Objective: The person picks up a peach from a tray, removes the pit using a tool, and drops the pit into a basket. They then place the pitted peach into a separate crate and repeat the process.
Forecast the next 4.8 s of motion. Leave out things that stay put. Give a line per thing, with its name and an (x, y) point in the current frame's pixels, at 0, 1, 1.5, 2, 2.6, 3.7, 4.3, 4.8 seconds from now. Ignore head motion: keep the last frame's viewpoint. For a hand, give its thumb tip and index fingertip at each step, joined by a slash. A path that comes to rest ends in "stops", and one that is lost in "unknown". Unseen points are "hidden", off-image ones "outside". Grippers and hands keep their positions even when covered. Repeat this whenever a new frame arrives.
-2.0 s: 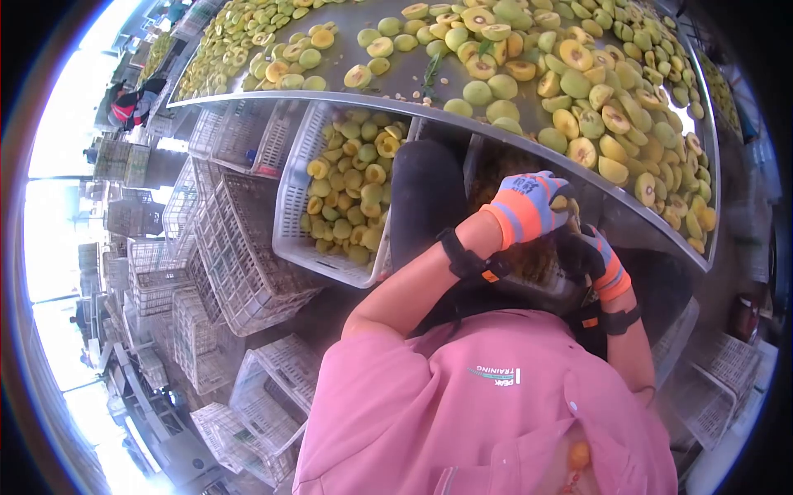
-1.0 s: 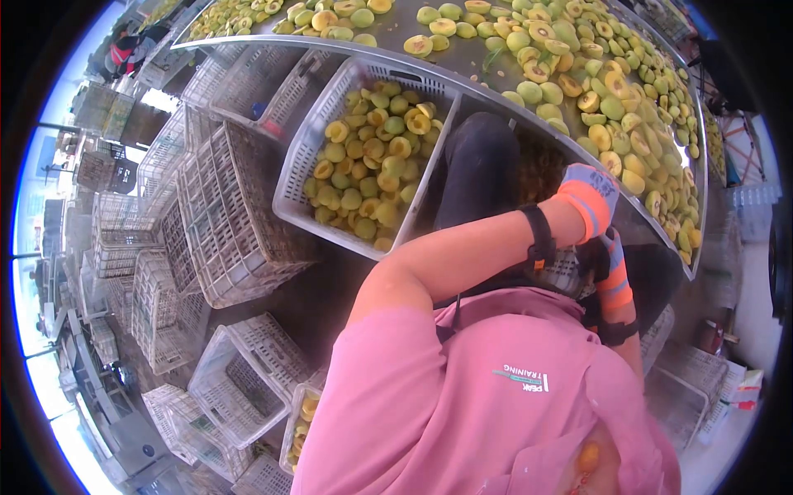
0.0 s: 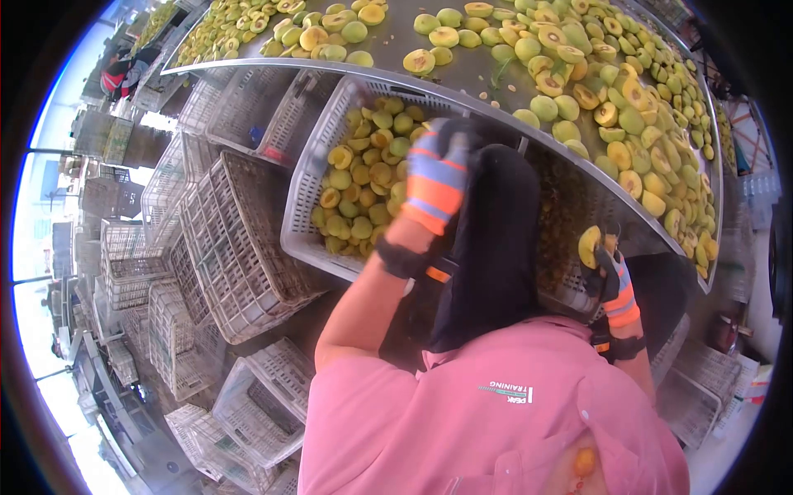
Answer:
wooden-handled pitting tool: (610, 245) (578, 242) (582, 246) (579, 248) (581, 250) (578, 248) (618, 231) (632, 239)
yellow peach half: (590, 246) (562, 247) (565, 250) (563, 253) (564, 255) (562, 252) (598, 236) (619, 242)
hollowed yellow peach half: hidden hidden (389, 180) (414, 167) (416, 167) hidden hidden hidden
left hand: (462, 135)/(470, 129) (375, 225)/(352, 200) (404, 197)/(400, 183) (419, 167)/(419, 171) (429, 186)/(423, 177) (405, 118)/(373, 106) (489, 177)/(496, 164) (626, 222)/(630, 227)
right hand: (601, 246)/(591, 249) (568, 247)/(563, 252) (572, 247)/(566, 259) (568, 253)/(565, 262) (570, 256)/(568, 273) (567, 251)/(564, 252) (606, 239)/(592, 241) (622, 246)/(611, 225)

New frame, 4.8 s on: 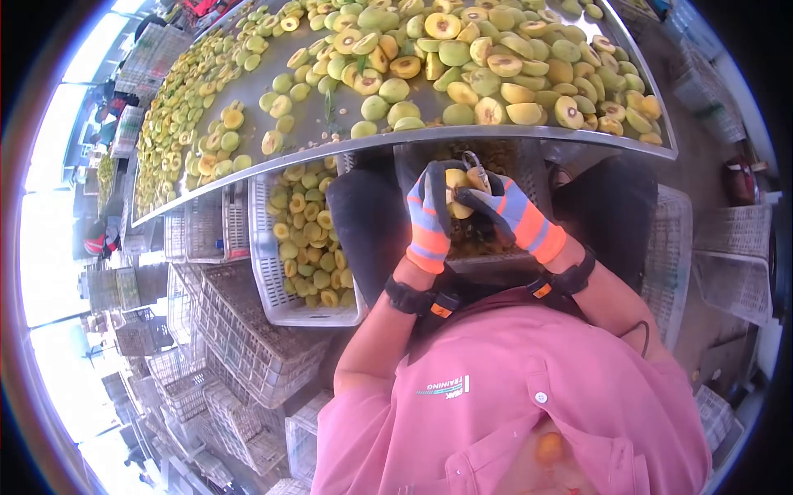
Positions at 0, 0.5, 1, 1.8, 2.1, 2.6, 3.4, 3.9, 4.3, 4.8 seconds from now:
wooden-handled pitting tool: (477, 177) (473, 177) (467, 182) (488, 192) (489, 190) (491, 186) (526, 192) (497, 193) (503, 191) (508, 165)
yellow peach half: (457, 193) (421, 190) (453, 179) (483, 181) (479, 183) (495, 174) (473, 180) hidden hidden hidden
yellow peach half: (462, 93) (462, 93) (462, 93) (462, 93) (462, 93) (462, 93) (462, 93) (462, 93) (462, 94) (456, 122)
left hand: (444, 171)/(463, 169) (391, 166)/(421, 157) (424, 152)/(456, 159) (476, 154)/(484, 160) (471, 149)/(480, 161) (487, 146)/(498, 156) (482, 179)/(479, 157) (430, 105)/(420, 83) (466, 101)/(454, 73) (457, 118)/(457, 122)
right hand: (459, 195)/(447, 180) (460, 200)/(453, 184) (469, 201)/(469, 194) (488, 211)/(488, 214) (494, 210)/(493, 207) (501, 208)/(499, 205) (531, 224)/(524, 232) (488, 210)/(484, 214) (498, 208)/(495, 210) (499, 180)/(489, 166)

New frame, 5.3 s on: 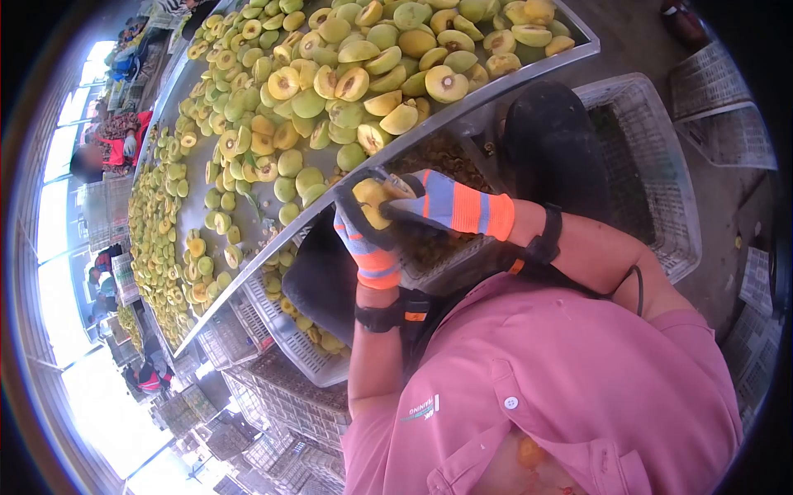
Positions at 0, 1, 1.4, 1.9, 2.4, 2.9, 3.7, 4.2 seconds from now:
wooden-handled pitting tool: (398, 188) (425, 164) (434, 157) (416, 174) (399, 193) (397, 192) (410, 196) (409, 209)
yellow peach half: hidden hidden hidden (411, 145) (371, 207) (382, 188) (382, 197) (382, 197)
left hand: (381, 198)/(350, 176) (374, 86)/(343, 72) (378, 80)/(343, 76) (411, 171)/(399, 140) (382, 197)/(358, 187) (368, 188)/(375, 173) (370, 187)/(372, 171) (373, 190)/(379, 176)
right hand: (383, 215)/(378, 207) (415, 185)/(404, 174) (415, 179)/(406, 167) (432, 141)/(410, 148) (388, 213)/(380, 197) (392, 207)/(387, 188) (411, 217)/(410, 212) (413, 229)/(412, 222)

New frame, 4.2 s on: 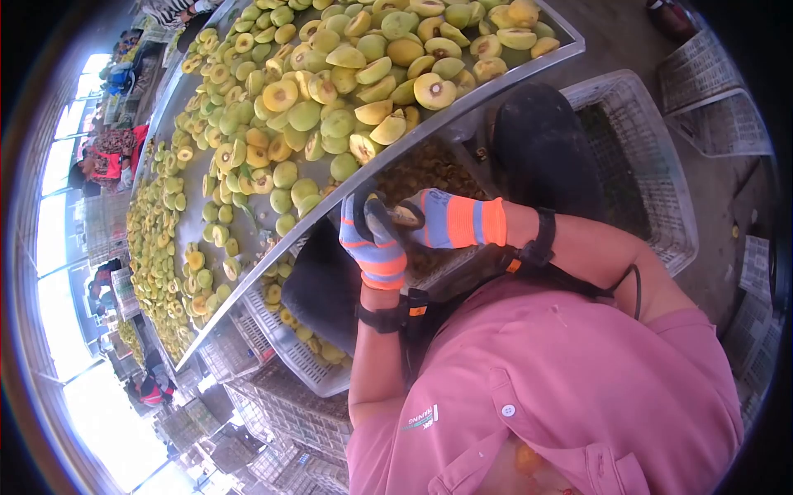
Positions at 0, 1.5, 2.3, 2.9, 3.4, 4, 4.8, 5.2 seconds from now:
wooden-handled pitting tool: (403, 215) (421, 255) (408, 213) (401, 202) (409, 170) (398, 205) (397, 213) (395, 201)
orange-yellow peach half: (279, 148) (279, 148) (279, 148) (276, 157) (378, 192) (358, 216) (377, 206) (372, 204)
left hand: (366, 198)/(371, 184) (386, 237)/(391, 215) (246, 262)/(220, 262) (285, 167)/(273, 147) (379, 226)/(343, 175) (373, 208)/(329, 192) (358, 201)/(370, 193) (336, 200)/(352, 184)
right hand: (407, 234)/(406, 228) (435, 267)/(429, 276) (395, 236)/(407, 244) (389, 219)/(396, 230) (394, 193)/(398, 206) (396, 226)/(391, 218) (403, 230)/(401, 225) (397, 217)/(396, 211)

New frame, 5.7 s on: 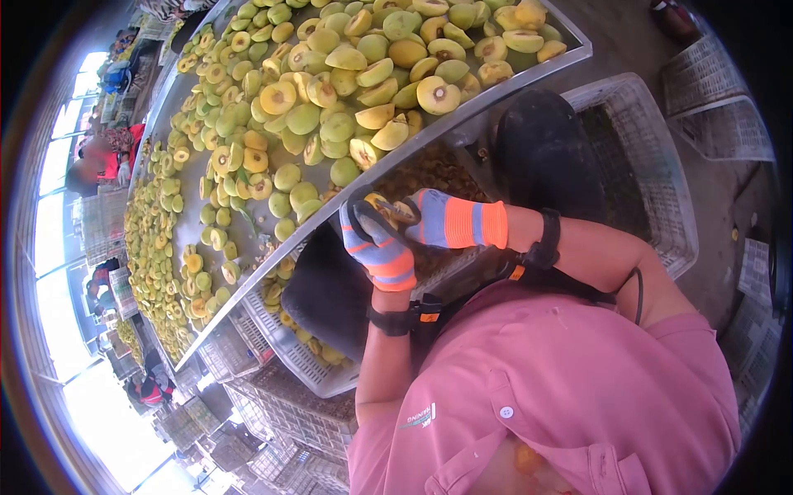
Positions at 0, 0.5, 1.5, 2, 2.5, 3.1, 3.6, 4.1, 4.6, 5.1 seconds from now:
wooden-handled pitting tool: (401, 212) (408, 239) (406, 273) (415, 198) (402, 196) (390, 188) (397, 199) (405, 236) (406, 268) (399, 232)
orange-yellow peach half: (382, 208) (392, 231) (379, 260) hidden hidden hidden hidden hidden hidden hidden
large yellow peach half: (278, 98) (278, 98) (278, 98) (278, 98) (278, 92) (354, 189) (379, 197) (383, 218) (382, 251) hidden
left hand: (363, 207)/(368, 191) (389, 211)/(395, 206) (390, 251)/(387, 236) (233, 307)/(218, 309) (284, 97)/(248, 97) (365, 197)/(348, 173) (352, 187)/(364, 175) (369, 208)/(372, 195) (363, 243)/(374, 225) (242, 249)/(220, 248)
right hand: (407, 234)/(410, 230) (415, 265)/(418, 266) (420, 293)/(425, 305) (397, 205)/(395, 216) (389, 216)/(393, 228) (386, 211)/(375, 198) (403, 217)/(409, 208) (410, 265)/(417, 268) (421, 292)/(425, 299) (394, 255)/(401, 256)

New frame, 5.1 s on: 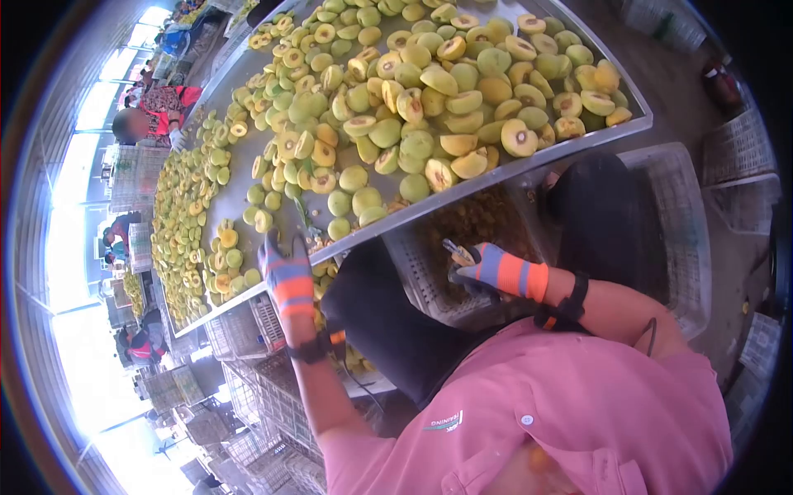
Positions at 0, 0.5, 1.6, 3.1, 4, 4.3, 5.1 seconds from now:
wooden-handled pitting tool: (461, 256) (461, 255) (468, 226) (463, 249) (472, 259) (470, 256) (470, 294)
yellow peach half: (322, 153) (318, 153) (439, 245) (432, 240) (452, 257) (458, 236) (456, 281)
left hand: (299, 237)/(275, 231) (328, 159)/(308, 143) (455, 247)/(438, 220) (442, 230)/(445, 219) (466, 236)/(473, 232) (454, 229)/(464, 219) (456, 272)/(462, 264)
right hand: (453, 277)/(457, 278) (451, 274)/(451, 272) (457, 249)/(446, 236) (466, 269)/(465, 266) (472, 284)/(473, 284) (471, 282)/(474, 286) (476, 317)/(469, 324)

